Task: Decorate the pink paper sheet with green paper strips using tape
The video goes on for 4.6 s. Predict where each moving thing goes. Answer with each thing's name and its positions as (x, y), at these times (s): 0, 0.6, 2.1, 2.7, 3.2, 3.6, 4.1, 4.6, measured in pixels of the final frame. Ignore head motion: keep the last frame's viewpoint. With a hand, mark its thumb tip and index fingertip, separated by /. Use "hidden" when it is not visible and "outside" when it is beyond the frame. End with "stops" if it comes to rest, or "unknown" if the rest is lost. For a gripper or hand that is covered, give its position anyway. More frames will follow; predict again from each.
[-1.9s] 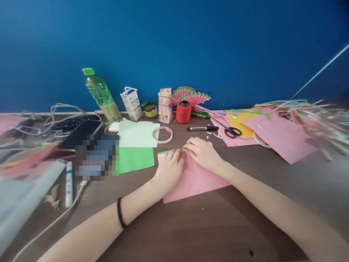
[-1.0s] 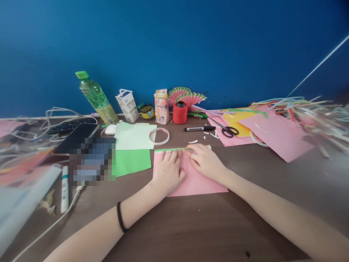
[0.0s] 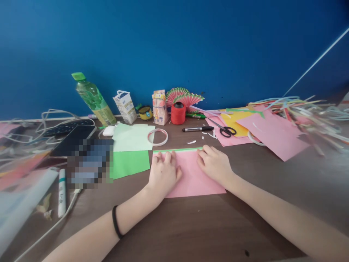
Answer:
pink paper sheet with green edge strip: (188, 172) (188, 172) (187, 171) (183, 167) stops
left hand: (177, 166)/(173, 151) (179, 167)/(176, 152) (170, 163)/(166, 154) (163, 153)/(160, 147) (166, 155)/(168, 150) (170, 156)/(170, 151) stops
right hand: (200, 155)/(199, 155) (196, 157)/(196, 155) (196, 155)/(195, 147) (196, 150)/(192, 139) (200, 146)/(198, 131) (195, 150)/(187, 145) (198, 148)/(193, 148) (207, 141)/(200, 135)

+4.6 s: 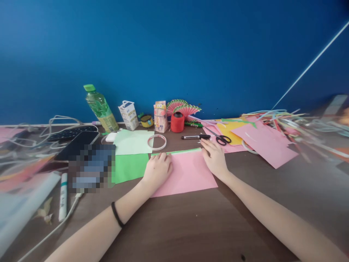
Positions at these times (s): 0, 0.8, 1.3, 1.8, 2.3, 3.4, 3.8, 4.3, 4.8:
bright green paper sheet: (129, 167) (129, 167) (144, 164) (134, 169) (123, 160) (149, 133) (162, 140) (158, 145) (135, 120)
black-handled scissors: (219, 137) (219, 137) (219, 137) (219, 137) (217, 137) (209, 129) (198, 132) (199, 133) (185, 153)
left hand: (169, 162)/(169, 156) (173, 167)/(171, 156) (146, 176)/(143, 167) (140, 172)/(140, 168) (134, 167)/(141, 159) (136, 132)/(134, 126) (140, 134)/(151, 134) (153, 146)/(157, 142) (131, 128)/(134, 120)
right hand: (204, 148)/(198, 142) (189, 161)/(184, 150) (188, 161)/(186, 147) (194, 155)/(189, 148) (219, 138)/(220, 132) (199, 130)/(198, 129) (186, 136)/(190, 133) (186, 139)/(190, 136) (176, 159)/(182, 155)

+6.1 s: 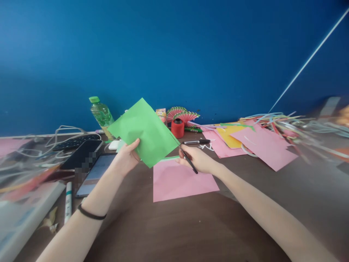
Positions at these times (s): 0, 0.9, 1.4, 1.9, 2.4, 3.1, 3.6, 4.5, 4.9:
bright green paper sheet: (145, 132) (146, 134) (146, 135) (146, 135) (146, 135) (145, 134) (151, 138) (154, 140) (154, 140)
left hand: (140, 140)/(141, 130) (141, 140)/(143, 131) (142, 140)/(143, 131) (142, 139)/(142, 131) (141, 140)/(143, 131) (141, 140)/(142, 131) (146, 143)/(148, 134) (150, 144)/(152, 135) (150, 144)/(151, 135)
right hand: (178, 162)/(185, 159) (179, 161)/(186, 159) (184, 161)/(186, 159) (185, 161)/(187, 160) (185, 160)/(186, 160) (182, 160)/(185, 161) (181, 160)/(182, 161) (186, 162)/(183, 161) (185, 162)/(184, 161)

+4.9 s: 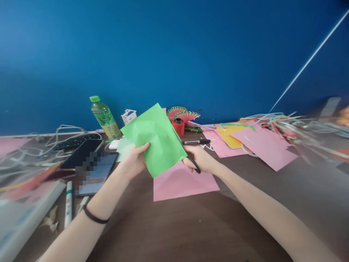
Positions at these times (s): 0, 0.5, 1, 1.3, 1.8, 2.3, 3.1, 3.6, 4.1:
bright green paper sheet: (155, 140) (155, 140) (156, 139) (156, 140) (155, 139) (152, 144) (154, 144) (158, 146) (159, 148)
right hand: (186, 162)/(185, 160) (185, 162)/(182, 161) (185, 161)/(184, 161) (185, 161)/(184, 161) (185, 161)/(186, 161) (181, 166)/(184, 165) (179, 160)/(183, 163) stops

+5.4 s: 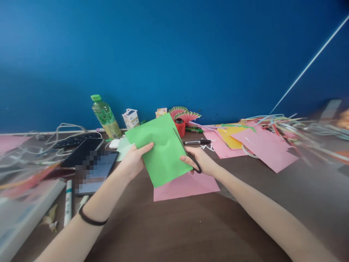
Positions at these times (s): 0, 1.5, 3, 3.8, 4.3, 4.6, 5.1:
bright green paper sheet: (161, 149) (172, 161) (171, 164) (144, 148) (153, 145) (163, 148) (176, 151)
black-handled scissors: (187, 152) (191, 151) (191, 148) (217, 146) (201, 142) (189, 148) (191, 152)
long thin green paper strip: hidden hidden (194, 163) (198, 170) (198, 170) (198, 170) hidden
left hand: (155, 143)/(155, 137) (165, 151)/(165, 144) (165, 154)/(166, 149) (146, 150)/(145, 144) (151, 149)/(151, 144) (162, 155)/(168, 147) (176, 160)/(161, 133)
right hand: (179, 157)/(180, 159) (184, 150)/(182, 156) (181, 150)/(187, 156) (216, 152)/(218, 146) (196, 149)/(200, 149) (178, 155)/(180, 152) (179, 156)/(180, 156)

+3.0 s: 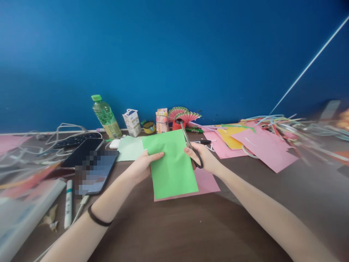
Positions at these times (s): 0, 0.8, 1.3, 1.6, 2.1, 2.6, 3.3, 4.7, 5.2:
bright green paper sheet: (171, 164) (144, 148) (153, 145) (163, 148) (176, 151) (157, 149) (166, 154) (161, 152) (151, 144)
black-handled scissors: (191, 148) (217, 146) (201, 142) (189, 148) (191, 152) (188, 151) (191, 152) (192, 145) (201, 160)
long thin green paper strip: (194, 163) (198, 170) (198, 170) (198, 170) hidden hidden hidden hidden (224, 175)
left hand: (166, 154)/(167, 149) (146, 150)/(145, 144) (151, 149)/(151, 144) (162, 155)/(168, 147) (176, 160)/(161, 133) (147, 137)/(145, 131) (158, 143)/(156, 136) (150, 143)/(151, 138) (144, 142)/(141, 138)
right hand: (182, 150)/(188, 156) (216, 152)/(218, 146) (197, 149)/(200, 149) (178, 155)/(180, 152) (180, 156)/(181, 156) (179, 150)/(183, 157) (182, 150)/(174, 143) (184, 144)/(189, 155) (200, 166)/(199, 160)

